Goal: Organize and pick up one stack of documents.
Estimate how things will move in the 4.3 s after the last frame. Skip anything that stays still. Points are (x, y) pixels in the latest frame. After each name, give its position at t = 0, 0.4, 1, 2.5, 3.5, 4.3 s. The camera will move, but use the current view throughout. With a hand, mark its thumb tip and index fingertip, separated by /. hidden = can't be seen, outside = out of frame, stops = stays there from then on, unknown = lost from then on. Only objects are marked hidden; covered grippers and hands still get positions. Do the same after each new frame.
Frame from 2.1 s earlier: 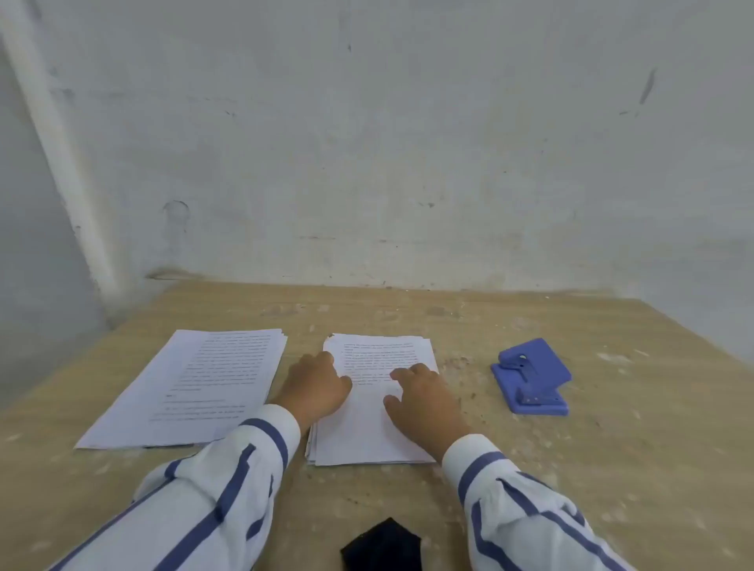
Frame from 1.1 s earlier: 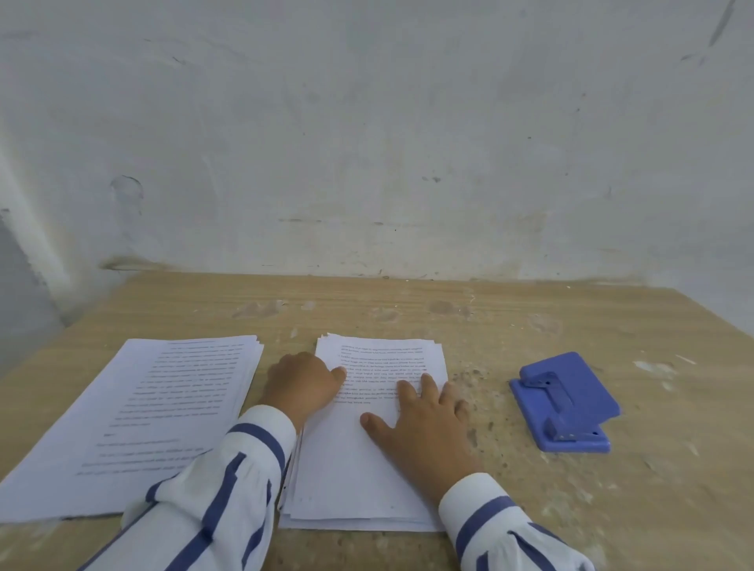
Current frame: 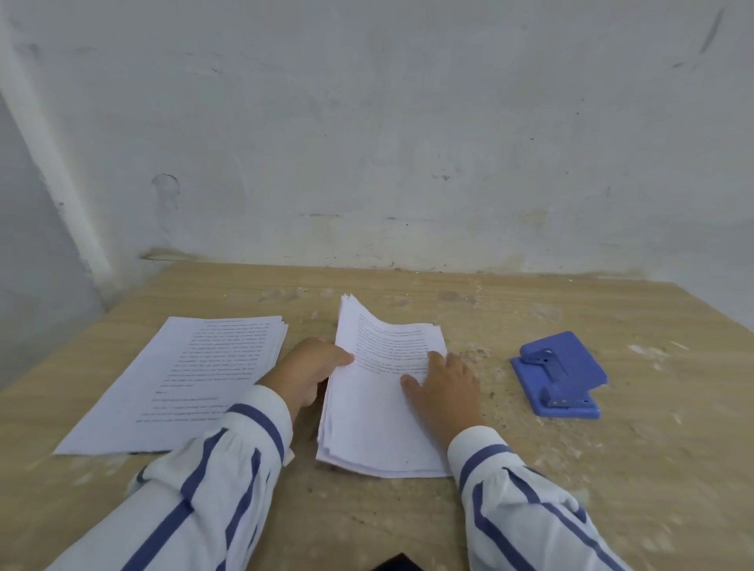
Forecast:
paper stack with half-printed top page: (383, 389) (382, 328) (366, 332) (374, 323) (388, 321) (459, 373)
left hand: (350, 361)/(350, 359) (336, 327)/(342, 304) (317, 340)/(323, 317) (340, 316)/(346, 295) (357, 337)/(359, 324) (427, 381)/(424, 375)
right hand: (408, 371)/(431, 356) (423, 341)/(428, 325) (419, 348)/(411, 331) (428, 323)/(417, 306) (447, 345)/(441, 340) (539, 376)/(526, 371)

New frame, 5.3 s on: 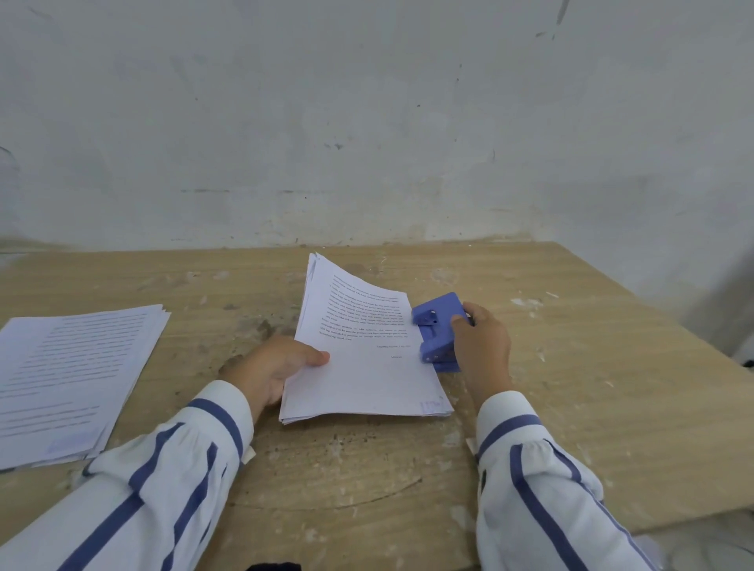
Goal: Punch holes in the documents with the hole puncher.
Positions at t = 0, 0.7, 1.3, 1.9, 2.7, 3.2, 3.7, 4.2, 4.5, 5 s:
right hand: (461, 318)/(460, 301) (451, 321)/(444, 302) (450, 322)/(441, 305) (449, 323)/(443, 303) (453, 310)/(455, 295) (415, 309)/(420, 306) (422, 310)/(421, 309) (421, 320)/(421, 311) (417, 334)/(420, 323) (414, 340)/(420, 327)

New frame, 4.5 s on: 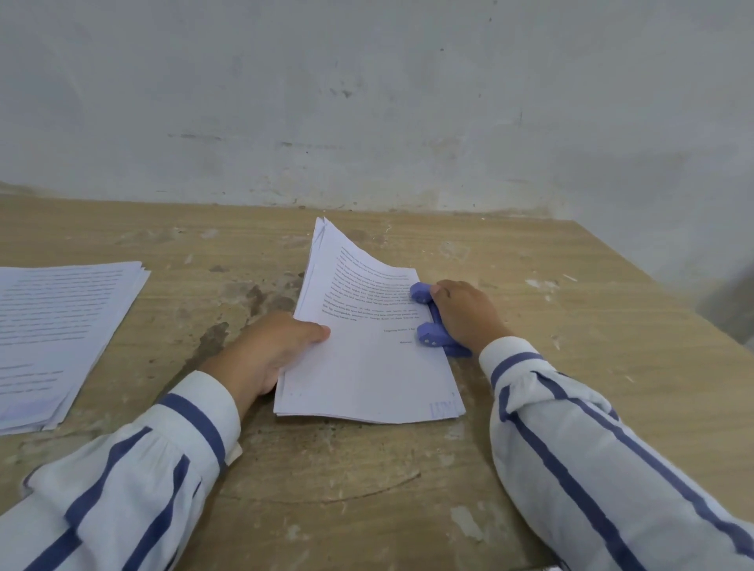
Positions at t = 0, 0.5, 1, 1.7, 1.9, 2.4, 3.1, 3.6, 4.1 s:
paper stack with half-printed top page: (363, 328) (364, 329) (363, 329) (364, 329) (364, 330) (365, 329) (364, 330) (355, 327) (330, 319)
left hand: (327, 333)/(326, 333) (327, 333)/(328, 332) (328, 334)/(328, 335) (327, 334)/(329, 332) (327, 332)/(329, 331) (327, 330)/(329, 331) (325, 330)/(328, 330) (319, 330)/(321, 332) (290, 322)/(294, 323)
right hand: (422, 311)/(427, 299) (419, 317)/(426, 304) (428, 309)/(438, 310) (428, 304)/(439, 304) (428, 304)/(439, 302) (423, 301)/(430, 292) (438, 269)/(440, 269) (438, 278)/(442, 284) (440, 265)/(439, 259)

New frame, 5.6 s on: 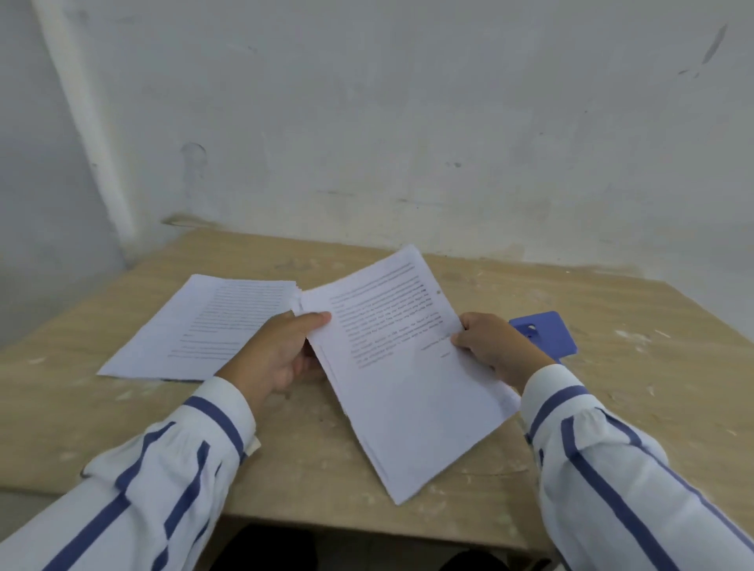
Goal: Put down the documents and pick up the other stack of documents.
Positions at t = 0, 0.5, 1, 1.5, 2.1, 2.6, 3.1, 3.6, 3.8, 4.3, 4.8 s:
paper stack with half-printed top page: (403, 359) (403, 426) (391, 428) stops
paper stack with fully printed top page: (212, 325) (212, 325) (212, 325) (212, 325) (212, 325) (228, 336) (230, 333) (254, 278) (274, 242) (285, 254) (303, 233)
left hand: (327, 317)/(336, 316) (316, 373)/(318, 372) (305, 376)/(302, 374) (308, 370)/(309, 366) (260, 318)/(251, 305) (181, 306)/(158, 309) (205, 292)/(195, 303) (201, 255)/(193, 234) (209, 235)/(202, 217) (232, 257)/(233, 242) (253, 253)/(254, 242)
right hand: (457, 337)/(451, 344) (438, 359)/(439, 366) (408, 369)/(387, 351) (411, 346)/(399, 340) (276, 324)/(270, 312) (240, 338)/(255, 328) (238, 337)/(252, 329) (279, 287)/(293, 271) (306, 255)/(307, 235) (315, 272)/(308, 250) (338, 270)/(333, 250)

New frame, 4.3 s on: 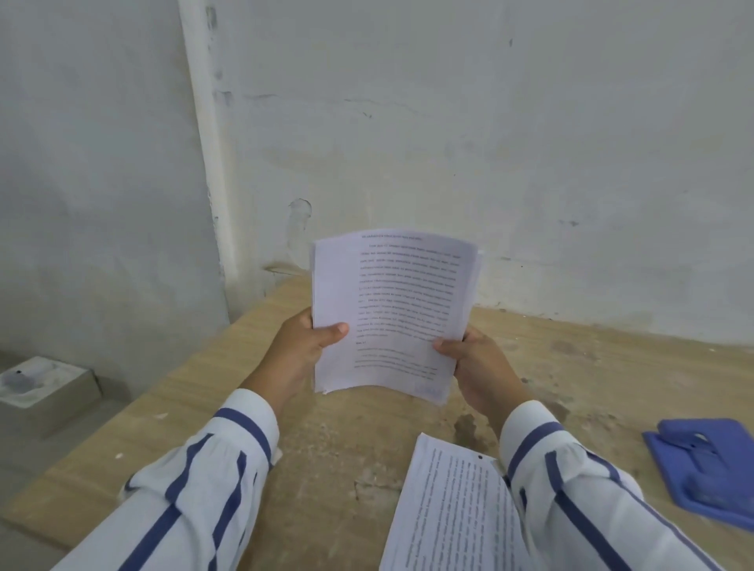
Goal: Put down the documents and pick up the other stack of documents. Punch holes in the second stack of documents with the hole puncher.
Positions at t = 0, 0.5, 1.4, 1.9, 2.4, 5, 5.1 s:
paper stack with fully printed top page: (392, 318) (415, 297) (588, 423) (604, 439) (587, 432) (628, 470) (627, 469)
blue hole puncher: (710, 470) (710, 470) (710, 470) (710, 470) (679, 454) (686, 451) (686, 450)
left hand: (349, 325)/(348, 308) (372, 325)/(370, 309) (531, 429)/(533, 426) (554, 444)/(549, 440) (542, 441)/(537, 439) (581, 474)/(578, 466) (579, 471)/(575, 463)
right hand: (431, 345)/(424, 321) (457, 345)/(451, 322) (667, 455)/(655, 445) (703, 474)/(679, 442) (749, 465)/(715, 446) outside/(744, 456) outside/(743, 453)

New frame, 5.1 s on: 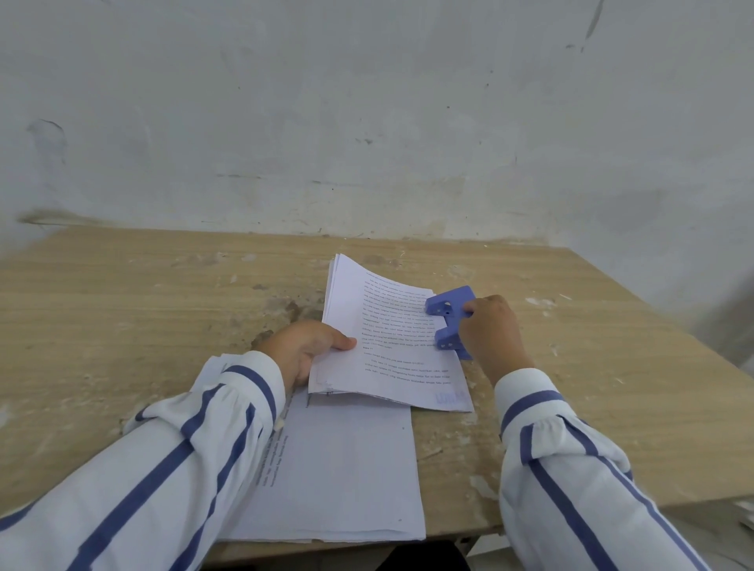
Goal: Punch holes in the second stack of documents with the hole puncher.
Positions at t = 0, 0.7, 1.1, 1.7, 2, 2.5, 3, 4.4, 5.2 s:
right hand: (472, 317)/(469, 308) (472, 318)/(468, 308) (475, 298)/(481, 278) (434, 312)/(442, 309) (438, 312)/(445, 311) (443, 312)/(447, 312) (437, 329)/(432, 309) (443, 323)/(451, 320) (448, 316)/(453, 318)

